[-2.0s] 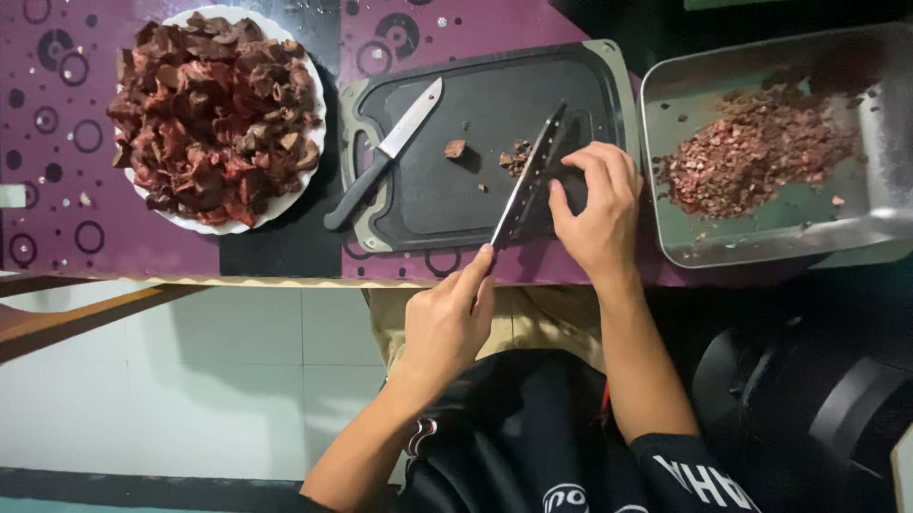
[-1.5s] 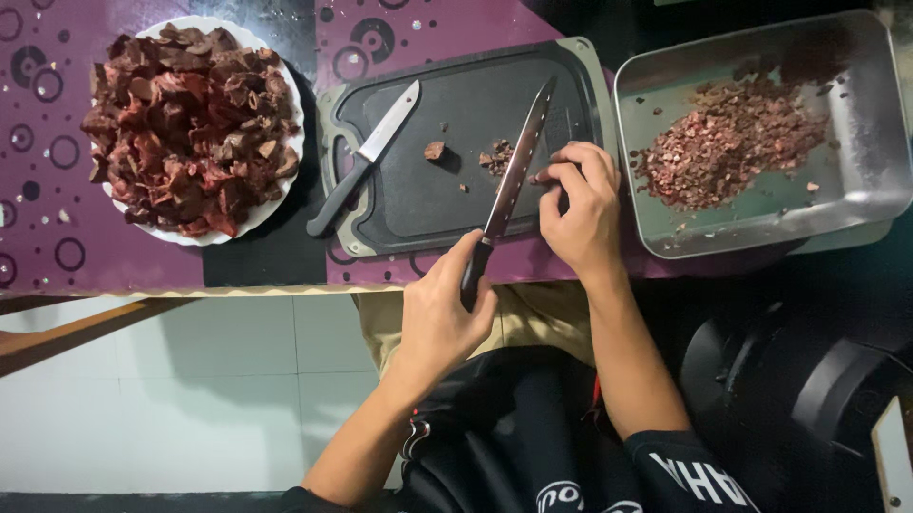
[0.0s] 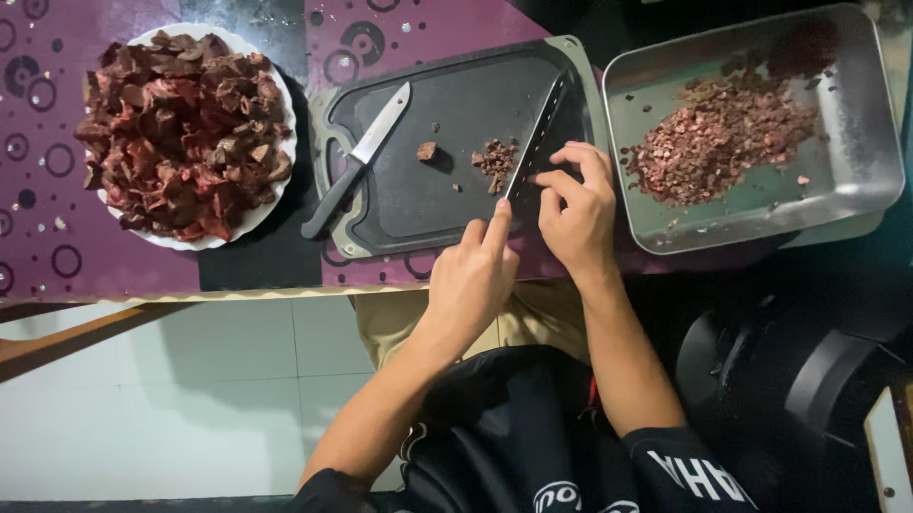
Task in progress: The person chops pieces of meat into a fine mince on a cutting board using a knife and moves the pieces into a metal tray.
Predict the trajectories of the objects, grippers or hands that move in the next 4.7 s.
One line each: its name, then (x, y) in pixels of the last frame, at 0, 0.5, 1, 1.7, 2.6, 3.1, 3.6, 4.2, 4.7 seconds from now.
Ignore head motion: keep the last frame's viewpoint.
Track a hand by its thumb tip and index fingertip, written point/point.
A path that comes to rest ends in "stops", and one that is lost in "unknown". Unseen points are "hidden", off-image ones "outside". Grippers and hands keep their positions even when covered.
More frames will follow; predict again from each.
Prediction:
large perforated knife with black handle: (522, 162) (474, 160) (459, 153) (458, 155) (489, 171) (504, 169) (487, 233) (506, 183) (491, 232)
left hand: (505, 251)/(503, 201) (455, 242)/(445, 200) (447, 238)/(436, 196) (447, 240)/(437, 198) (476, 248)/(468, 203) (485, 249)/(479, 202) (467, 317)/(462, 271) (485, 267)/(485, 217) (471, 324)/(468, 273)
right hand: (553, 185)/(541, 178) (519, 194)/(519, 173) (494, 195)/(503, 183) (507, 182)/(511, 176) (532, 192)/(539, 185) (525, 191)/(529, 180) stops

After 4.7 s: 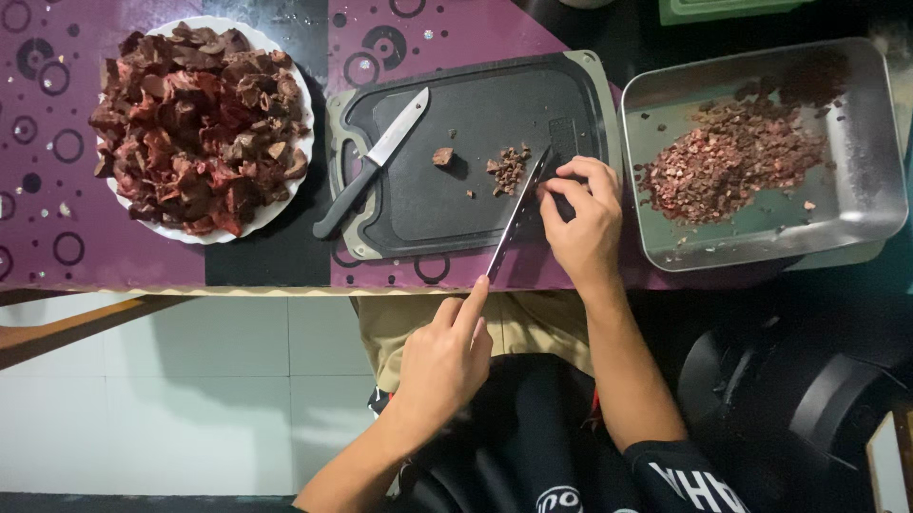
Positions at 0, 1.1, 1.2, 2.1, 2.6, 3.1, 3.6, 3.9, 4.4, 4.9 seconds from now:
large perforated knife with black handle: (506, 237) (526, 202) (522, 215) (519, 225) (533, 202) (508, 168) (505, 166) (457, 173) (443, 190) (453, 194)
left hand: (483, 327)/(482, 277) (501, 290)/(501, 240) (496, 303)/(496, 252) (496, 310)/(496, 263) (509, 291)/(511, 242) (491, 241)/(485, 202) (491, 245)/(479, 206) (453, 250)/(438, 212) (432, 266)/(422, 227) (437, 272)/(427, 233)
right hand: (542, 193)/(548, 184) (545, 194)/(551, 186) (544, 194)/(550, 185) (546, 202)/(551, 194) (549, 198)/(554, 192) (569, 198)/(561, 187) (558, 196)/(552, 173) (550, 199)/(548, 170) (547, 202)/(552, 168) (542, 197)/(542, 162)

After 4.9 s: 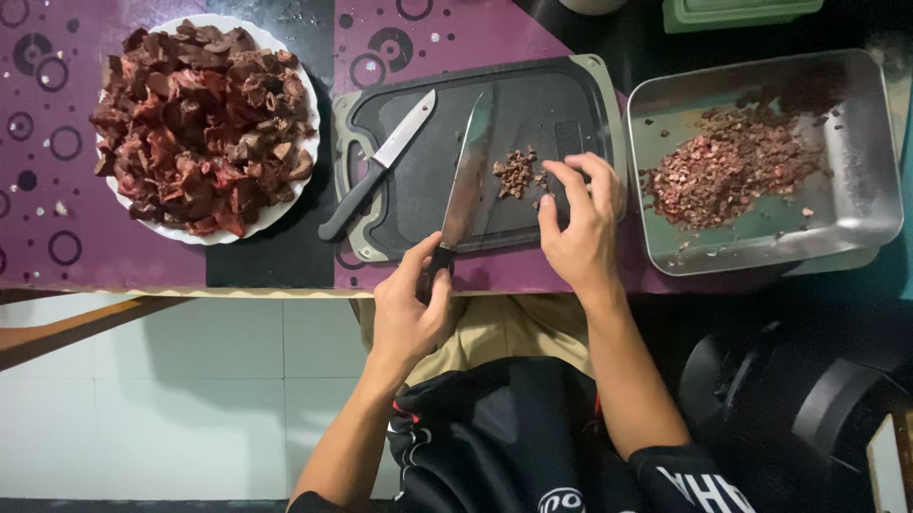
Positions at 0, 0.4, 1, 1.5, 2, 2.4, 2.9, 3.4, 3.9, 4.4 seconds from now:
large perforated knife with black handle: (461, 197) (451, 201) (508, 212) (513, 194) (529, 205) (515, 195) (525, 198) (532, 198) (531, 221) (534, 195)
left hand: (442, 273)/(434, 235) (438, 277)/(428, 241) (481, 289)/(479, 250) (492, 269)/(488, 225) (500, 279)/(499, 235) (490, 273)/(486, 228) (499, 274)/(495, 229) (507, 275)/(505, 230) (509, 305)/(510, 260) (516, 268)/(504, 246)
right hand: (547, 202)/(548, 168) (500, 181)/(509, 176) (565, 198)/(565, 195) (560, 213)/(570, 202) (554, 194)/(562, 183) (552, 204)/(561, 198) (550, 206)/(555, 192) (551, 203)/(557, 196) stops

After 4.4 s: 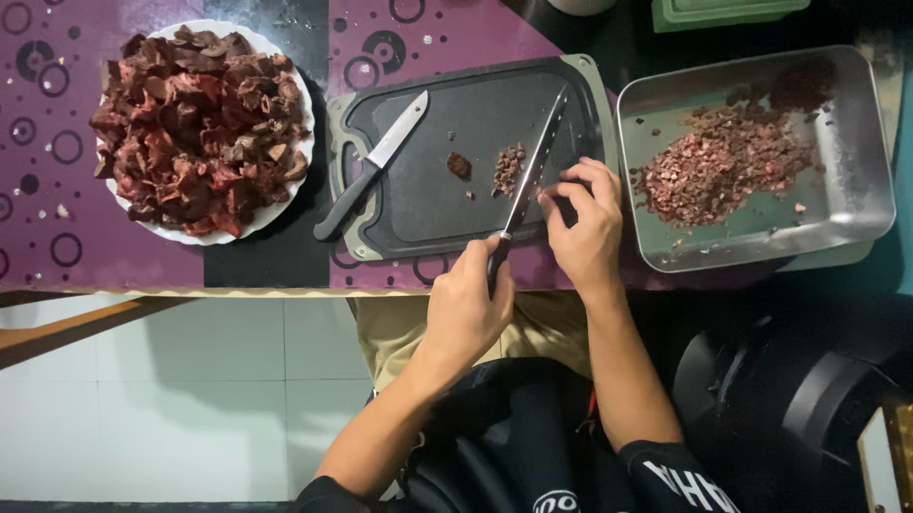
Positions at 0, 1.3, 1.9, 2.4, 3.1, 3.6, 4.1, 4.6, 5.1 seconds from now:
large perforated knife with black handle: (524, 192) (522, 199) (528, 204) (500, 269) (516, 206) (508, 200) (520, 211) (529, 211) (534, 205)
left hand: (507, 266)/(494, 244) (502, 278)/(495, 251) (505, 274)/(498, 251) (479, 346)/(471, 318) (494, 284)/(485, 256) (483, 281)/(474, 254) (494, 286)/(486, 259) (500, 284)/(494, 256) (508, 278)/(508, 246)

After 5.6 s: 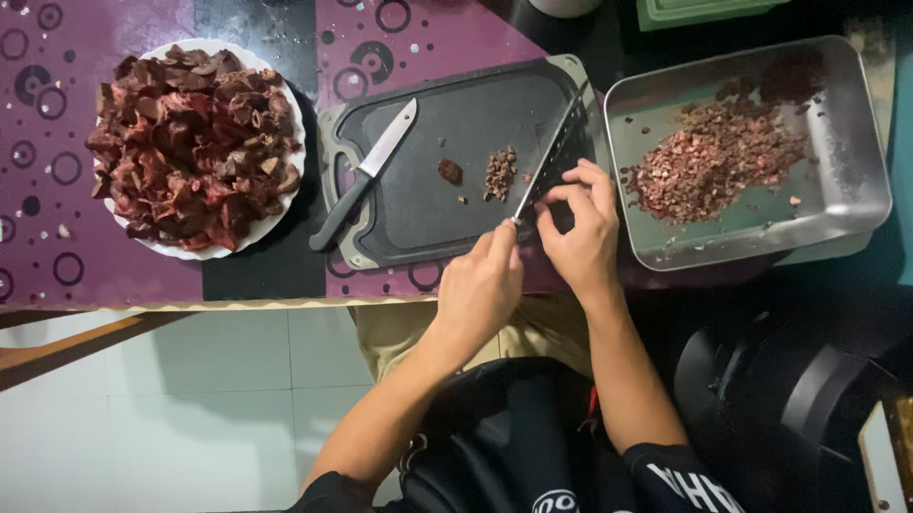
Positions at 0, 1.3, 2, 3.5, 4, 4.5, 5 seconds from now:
large perforated knife with black handle: (538, 178) (508, 170) (509, 170) (504, 165) (517, 171) (526, 164) (472, 173)
left hand: (514, 252)/(508, 225) (487, 240)/(480, 219) (490, 235)/(479, 213) (488, 239)/(477, 214) (497, 239)/(488, 215) (507, 237)/(500, 207) (453, 246)/(441, 216)
right hand: (539, 207)/(550, 200) (532, 206)/(540, 172) (531, 206)/(537, 177) (531, 207)/(542, 181) (532, 206)/(540, 181) (534, 207)/(543, 174) (536, 202)/(538, 183)

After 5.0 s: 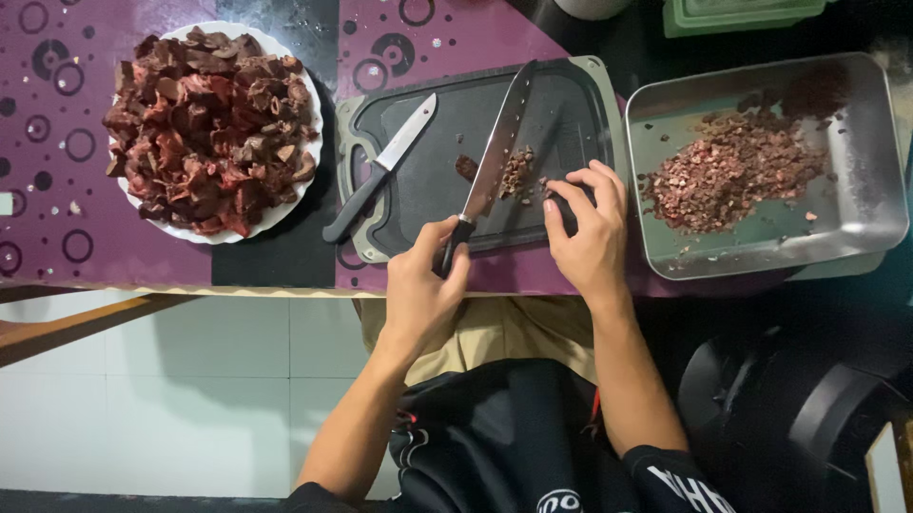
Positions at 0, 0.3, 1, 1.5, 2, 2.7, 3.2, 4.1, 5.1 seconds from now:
large perforated knife with black handle: (488, 172) (467, 180) (474, 177) (480, 185) (481, 185) (505, 191) (523, 202) (715, 210) (732, 193)
small pile of minced meat: (519, 172) (519, 172) (519, 172) (519, 172) (519, 172) (530, 182) (540, 183) (757, 212) hidden
left hand: (465, 244)/(454, 214) (447, 253)/(435, 224) (452, 252)/(443, 224) (462, 251)/(450, 221) (460, 252)/(451, 221) (491, 259)/(481, 236) (509, 269)/(498, 245) (655, 286)/(661, 252) (660, 273)/(670, 239)
right hand: (549, 206)/(551, 186) (552, 205)/(556, 198) (551, 206)/(556, 197) (552, 207)/(571, 179) (565, 197)/(574, 176) (603, 151)/(591, 119) (619, 151)/(586, 118) (867, 226)/(841, 166) (763, 206)/(828, 184)

